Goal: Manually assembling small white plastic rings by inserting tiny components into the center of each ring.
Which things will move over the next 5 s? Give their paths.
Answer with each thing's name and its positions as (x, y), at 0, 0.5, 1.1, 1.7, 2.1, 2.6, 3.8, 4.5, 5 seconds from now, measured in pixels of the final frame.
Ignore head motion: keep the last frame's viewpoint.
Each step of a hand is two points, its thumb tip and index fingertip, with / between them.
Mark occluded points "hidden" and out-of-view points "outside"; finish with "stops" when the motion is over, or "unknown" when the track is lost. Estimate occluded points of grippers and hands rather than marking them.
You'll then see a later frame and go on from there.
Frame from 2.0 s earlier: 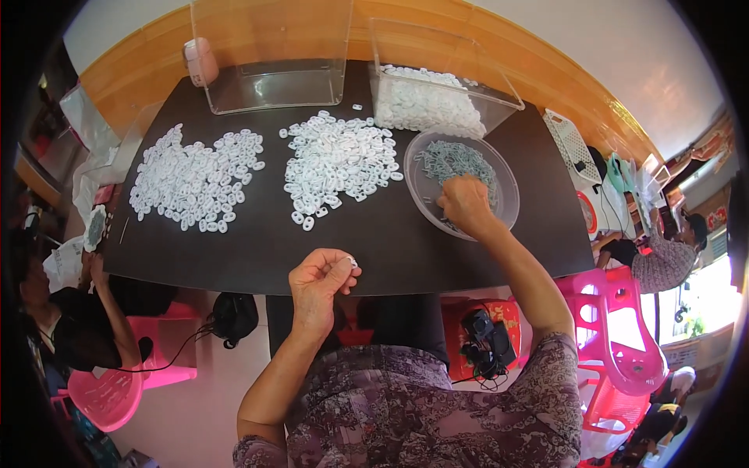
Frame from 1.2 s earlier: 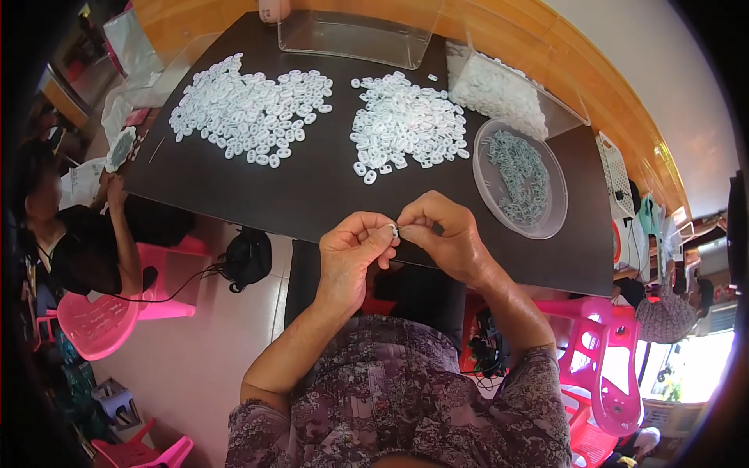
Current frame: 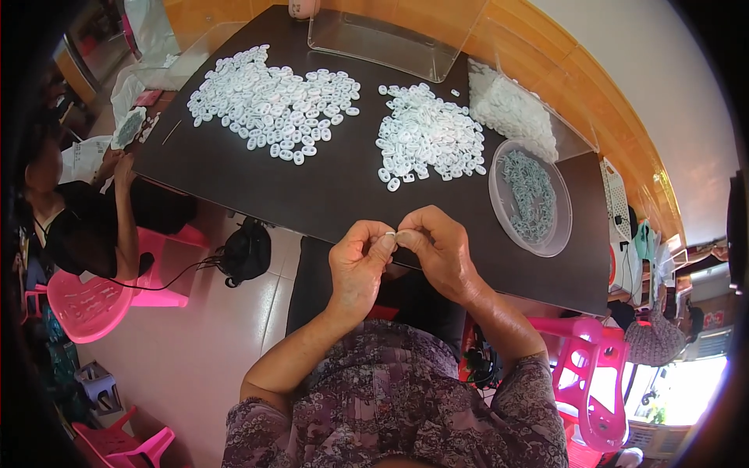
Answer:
small white plastic insert: (391, 234) (384, 224) (370, 212) (368, 213) (369, 216) (375, 220) hidden (389, 235) (386, 230)
tiny gray metal component: (396, 235) (388, 225) (378, 212) (375, 213) (375, 214) (381, 218) hidden (391, 232) hidden
white oval plastic ring: (393, 184) (393, 184) (393, 184) (398, 196) (399, 203) (405, 212) (399, 222) (394, 226) (389, 227)
left hand: (394, 237)/(395, 237) (386, 226)/(388, 228) (367, 211)/(372, 210) (363, 212)/(368, 208) (365, 215)/(368, 205) (371, 218)/(375, 210) unknown
right hand: (403, 235)/(408, 233) (396, 224)/(399, 228) (410, 192)/(407, 181) (405, 202)/(407, 192) (402, 207)/(405, 196) (408, 220)/(404, 205) (408, 220)/(399, 216) (403, 225)/(396, 219) (401, 231)/(396, 219)

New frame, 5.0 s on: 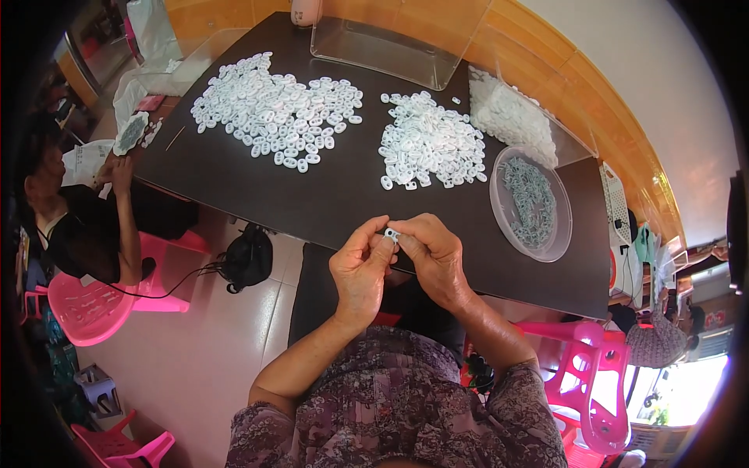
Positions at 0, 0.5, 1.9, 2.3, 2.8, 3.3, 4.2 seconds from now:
white oval plastic ring: (392, 234) (395, 236) (390, 242) (390, 246) (393, 250) (391, 247) hidden
left hand: (390, 238)/(387, 220) (385, 238)/(388, 221) (379, 243)/(385, 227) (378, 250)/(383, 233) (381, 249)/(388, 241) (378, 241)/(386, 240) (405, 204)/(403, 200)
right hand: (404, 238)/(399, 226) (399, 254)/(399, 227) (394, 253)/(393, 236) (386, 255)/(393, 240) (388, 254)/(396, 238) (386, 249)/(393, 236) (527, 92)/(528, 91)

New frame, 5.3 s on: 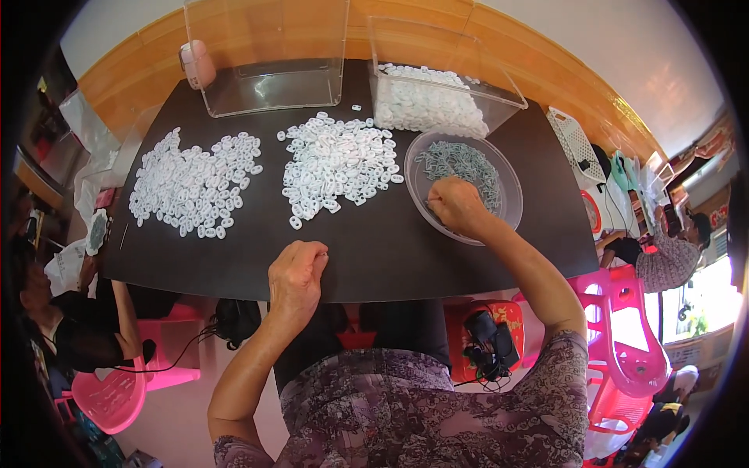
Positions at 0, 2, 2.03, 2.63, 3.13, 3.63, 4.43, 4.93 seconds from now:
small white plastic insert: hidden (303, 276) (303, 277) (302, 279) (298, 277) (297, 276) (276, 272) (274, 272)
tiny gray metal component: hidden (317, 271) (316, 272) (318, 274) (309, 274) (301, 270) (289, 265) (286, 265)
left hand: (322, 259)/(323, 252) (307, 273)/(311, 271) (307, 274)/(312, 271) (308, 278)/(313, 275) (307, 277)/(308, 273) (307, 278)/(307, 276) (281, 271)/(283, 264) (279, 271)/(281, 265)
right hand: (435, 201)/(437, 203) (329, 272)/(323, 265) (328, 273)/(323, 265) (326, 278)/(323, 268) (317, 273)/(316, 269) (313, 269)/(313, 270) (302, 231)/(303, 224) (304, 236)/(312, 234)

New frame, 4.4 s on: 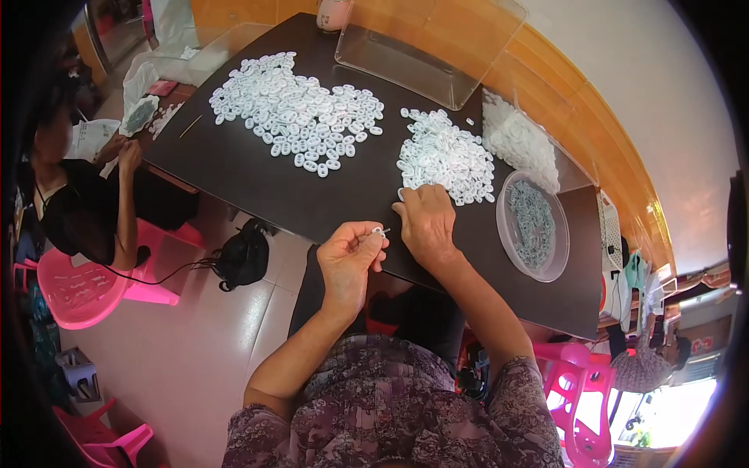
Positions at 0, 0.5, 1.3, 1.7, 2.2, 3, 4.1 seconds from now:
small white plastic insert: (378, 232) (377, 231) (380, 237) (385, 241) (384, 239) (389, 248) (388, 249)
tiny gray metal component: (387, 230) (385, 230) (390, 235) (393, 240) (392, 239) (397, 245) (394, 247)
white oval plastic ring: (401, 193) (396, 206) (402, 230) (403, 233) (401, 239) (410, 243) (400, 244)
left hand: (378, 233)/(380, 227) (376, 232)/(379, 227) (381, 240)/(384, 226) (388, 244)/(390, 235) (386, 243)/(389, 232) (390, 251)/(393, 241) (391, 254)/(395, 244)
right hand: (399, 206)/(405, 199) (397, 210)/(408, 212) (411, 231)/(403, 223) (412, 235)/(403, 227) (408, 240)/(403, 233) (414, 241)/(407, 233) (407, 241)/(401, 237)

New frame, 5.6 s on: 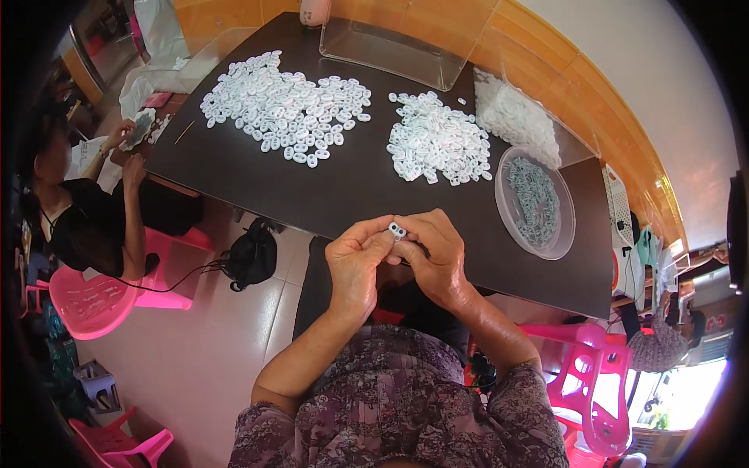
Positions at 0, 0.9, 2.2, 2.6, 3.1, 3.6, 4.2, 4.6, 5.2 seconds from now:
small white plastic insert: (394, 235) (395, 243) (399, 248) (513, 163) (540, 83) hidden hidden hidden hidden
white oval plastic ring: (397, 230) (395, 236) (399, 245) (513, 162) (540, 82) hidden hidden hidden hidden
small white plastic insert: hidden hidden hidden hidden hidden hidden hidden (400, 181) (411, 217)
left hand: (389, 231)/(392, 219) (387, 240)/(390, 223) (386, 246)/(394, 241) (391, 183)/(405, 168) (391, 194)/(403, 188) (392, 193)/(400, 191) (392, 185)/(394, 180) (386, 181)/(392, 168) (409, 217)/(403, 211)
right hand: (403, 243)/(401, 222) (401, 247)/(402, 227) (396, 253)/(405, 239) (518, 169)/(520, 159) (543, 83)/(542, 80) (541, 89)/(545, 83) (506, 204)/(508, 203) (511, 209)/(515, 207) (490, 216)/(493, 205)

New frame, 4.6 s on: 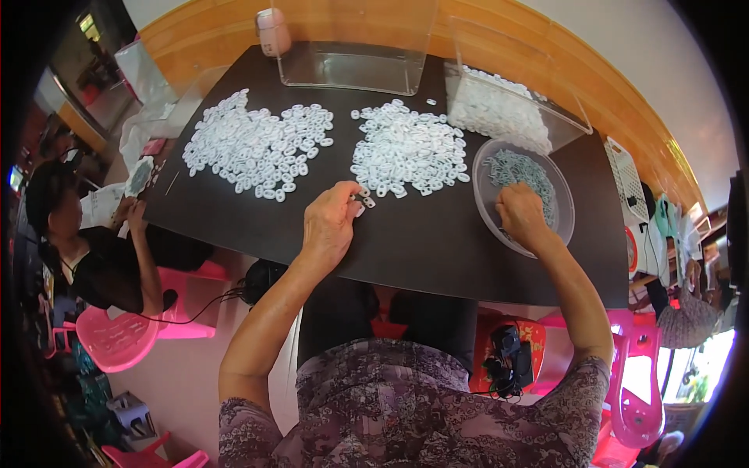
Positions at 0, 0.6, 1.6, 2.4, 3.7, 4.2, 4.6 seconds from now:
small white plastic insert: (367, 201) (374, 239) (369, 248) (377, 260) (368, 256) (333, 247) (334, 243)
tiny gray metal component: hidden hidden (375, 248) (383, 259) hidden (341, 246) (343, 244)
left hand: (354, 203)/(357, 190) (371, 240)/(366, 234) (369, 246)/(372, 244) (376, 260)/(379, 256) (368, 259)/(372, 258) (330, 246)/(336, 242) (332, 244)/(338, 240)
right hand: (499, 207)/(503, 205) (463, 223)/(464, 212) (387, 250)/(382, 244) (390, 261)/(387, 248) (379, 256)/(381, 254) (384, 194)/(384, 191) (369, 191)/(373, 187)

